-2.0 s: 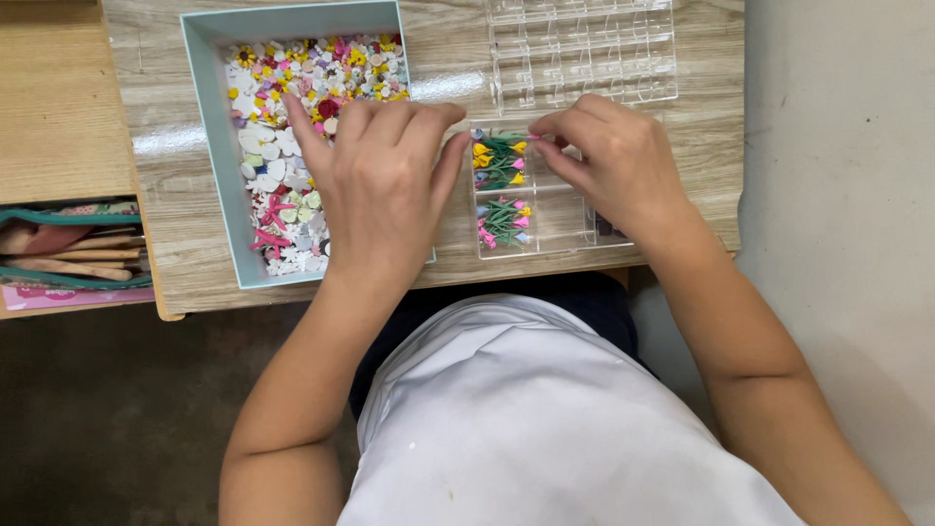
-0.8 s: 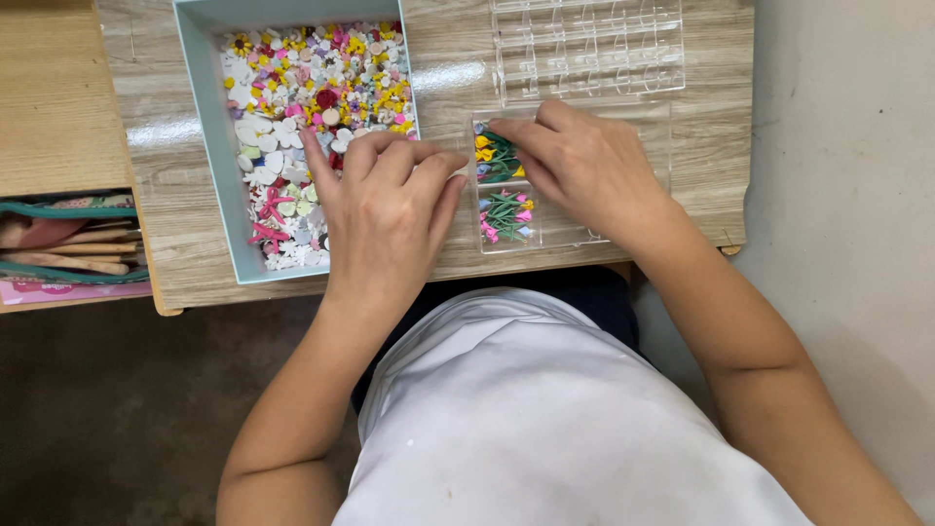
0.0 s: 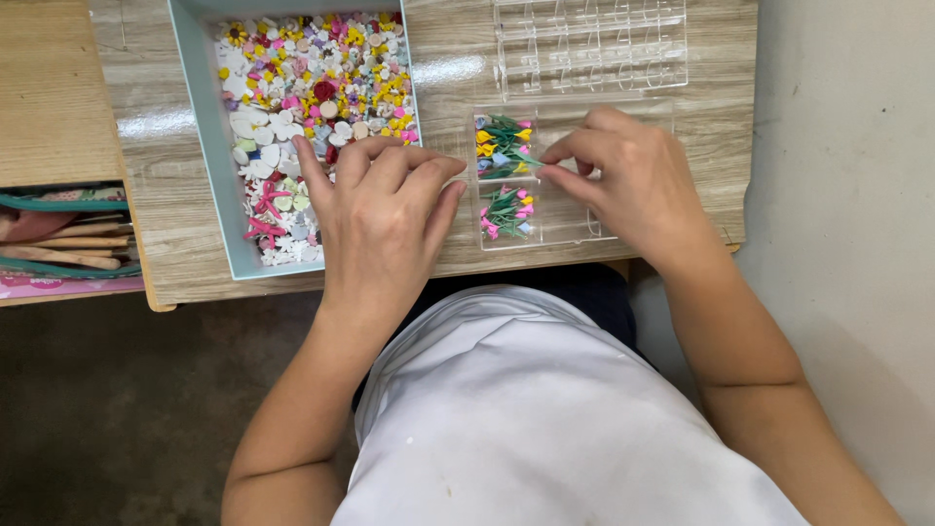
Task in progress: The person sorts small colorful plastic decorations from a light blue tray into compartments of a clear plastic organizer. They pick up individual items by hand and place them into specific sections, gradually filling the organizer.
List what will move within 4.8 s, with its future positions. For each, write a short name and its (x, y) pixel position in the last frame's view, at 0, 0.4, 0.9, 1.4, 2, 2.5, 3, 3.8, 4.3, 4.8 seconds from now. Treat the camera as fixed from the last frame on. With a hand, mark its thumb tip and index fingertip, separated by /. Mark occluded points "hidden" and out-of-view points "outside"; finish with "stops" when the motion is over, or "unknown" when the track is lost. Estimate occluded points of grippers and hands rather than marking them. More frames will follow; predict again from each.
pale blue miniature tulip: (508, 159) (494, 127) (506, 189) hidden hidden hidden hidden hidden hidden hidden
pink miniature tulip sprig: hidden hidden hidden (517, 203) (511, 202) (612, 184) (597, 185) (536, 195) (573, 182) (568, 185)
yellow miniature tulip sprig: (514, 196) (514, 196) (514, 196) (514, 196) (514, 196) (514, 196) (514, 196) (514, 196) (518, 199) (514, 174)
left hand: (461, 188)/(457, 169) (462, 189)/(455, 172) (474, 198)/(468, 186) (494, 198)/(483, 179) (473, 184)/(464, 166) (506, 216)/(495, 216) (500, 199)/(489, 203) (492, 209)/(492, 199) (489, 195)/(489, 198) (480, 182)/(466, 182)
right hand: (542, 168)/(549, 160) (520, 142)/(530, 128) (537, 192)/(546, 185) (533, 202)/(546, 195) (517, 213)/(513, 197) (613, 188)/(620, 170) (601, 190)/(610, 171) (560, 192)/(549, 186) (599, 183)/(589, 179) (589, 185)/(583, 185)

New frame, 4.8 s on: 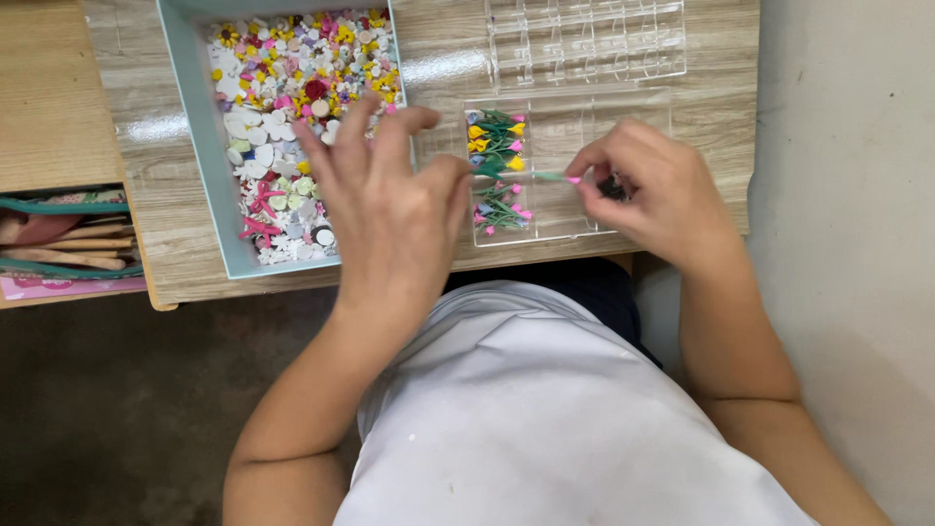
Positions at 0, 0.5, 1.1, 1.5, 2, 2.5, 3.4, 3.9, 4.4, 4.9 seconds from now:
light blue tray of decorations: (288, 126) (288, 126) (288, 126) (288, 126) (288, 126) (288, 126) (288, 126) (288, 126) (288, 126) (306, 135)
pink miniature tulip sprig: (561, 178) (520, 177) (513, 187) (496, 192) hidden hidden hidden hidden hidden hidden
yellow miniature tulip sprig: (500, 167) (490, 172) (472, 163) (463, 157) (468, 169) (500, 221) (497, 228) stops
left hand: (472, 177)/(458, 177) (459, 186)/(450, 182) (440, 175)/(432, 171) (429, 172)/(424, 168) (433, 185)/(425, 180) (487, 201)/(477, 225) (480, 244)/(473, 246) (460, 223)/(456, 202) (248, 184)/(171, 133) (249, 223)/(194, 157)
right hand: (582, 178)/(576, 177) (545, 182)/(540, 170) (516, 189)/(530, 179) (509, 194)/(488, 177) (493, 203)/(497, 173) (527, 208)/(523, 193) (509, 224)/(520, 216) (503, 225)/(501, 189) (500, 228)/(490, 201) (673, 156)/(672, 126)

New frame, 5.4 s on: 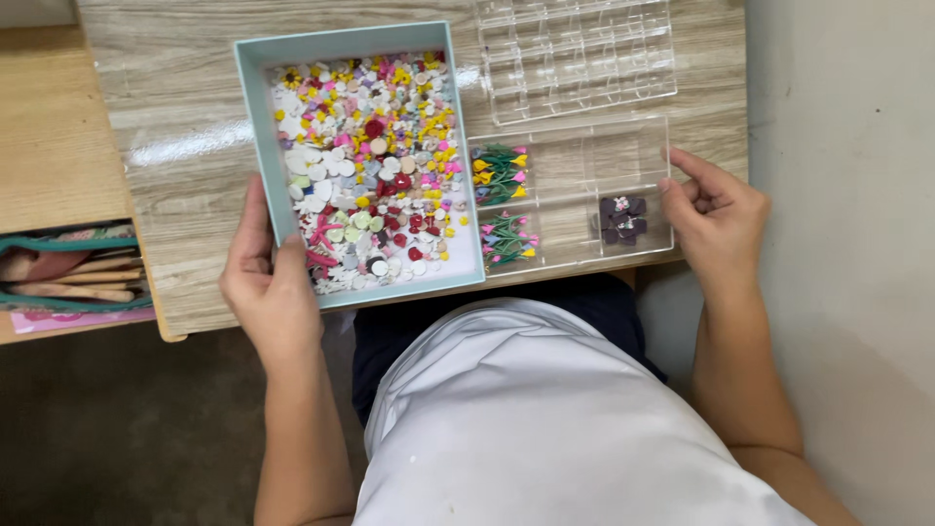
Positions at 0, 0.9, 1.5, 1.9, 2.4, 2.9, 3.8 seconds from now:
small red rose: hidden hidden hidden (424, 227) (571, 249) (556, 242) (556, 242)
left hand: (295, 238)/(254, 184) (304, 226)/(266, 180) (432, 224)/(430, 222) (425, 233)/(422, 231) (538, 264)/(547, 254) (393, 216)/(394, 211) (524, 237)/(524, 229)
right hand: (665, 178)/(671, 149) (667, 163)/(670, 152) (654, 171)/(645, 175) (566, 231)/(565, 222) (563, 258)/(569, 244) (602, 203)/(600, 196) (527, 250)/(537, 235)

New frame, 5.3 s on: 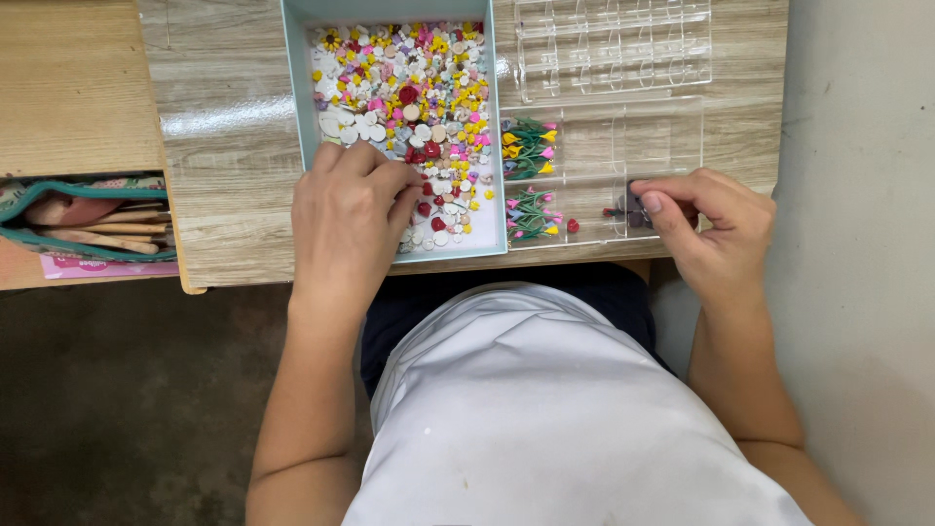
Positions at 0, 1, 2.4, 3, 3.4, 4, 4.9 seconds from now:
small red rose: (609, 213) (611, 194) (572, 217) stops
small red rose: hidden hidden hidden hidden (419, 163) (566, 202) (602, 218)
left hand: (413, 185)/(407, 184) (490, 159)/(497, 143) (417, 193)/(416, 181) (413, 186)/(412, 181) (405, 168)/(410, 164) (551, 197)/(574, 193) (583, 209)/(591, 201)
right hand: (650, 188)/(640, 189) (609, 202)/(613, 177) (607, 216)/(610, 190) (612, 208)/(608, 194) (611, 207)/(606, 197) (589, 214)/(592, 199) (597, 222)/(610, 204)

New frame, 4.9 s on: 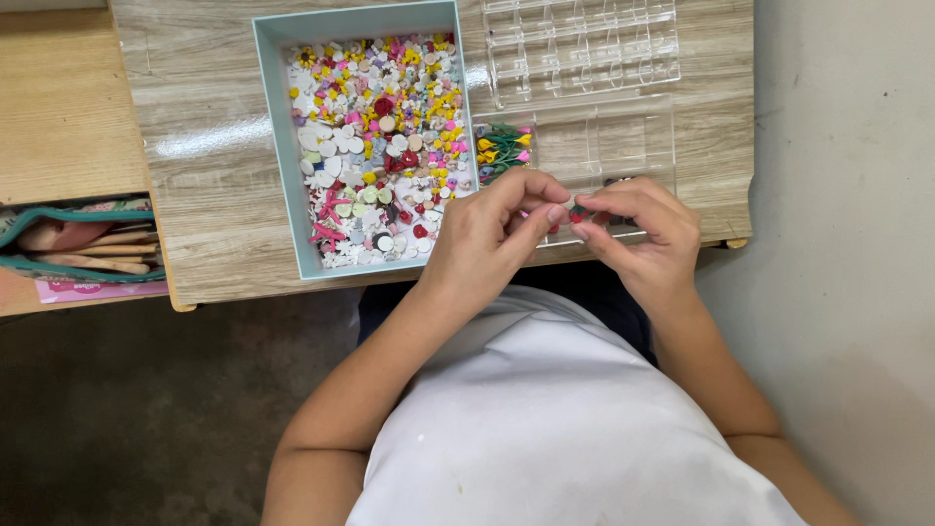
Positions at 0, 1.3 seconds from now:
left hand: (555, 208)/(562, 200) (381, 166)/(384, 158)
right hand: (572, 220)/(583, 202) (592, 205)/(592, 193)

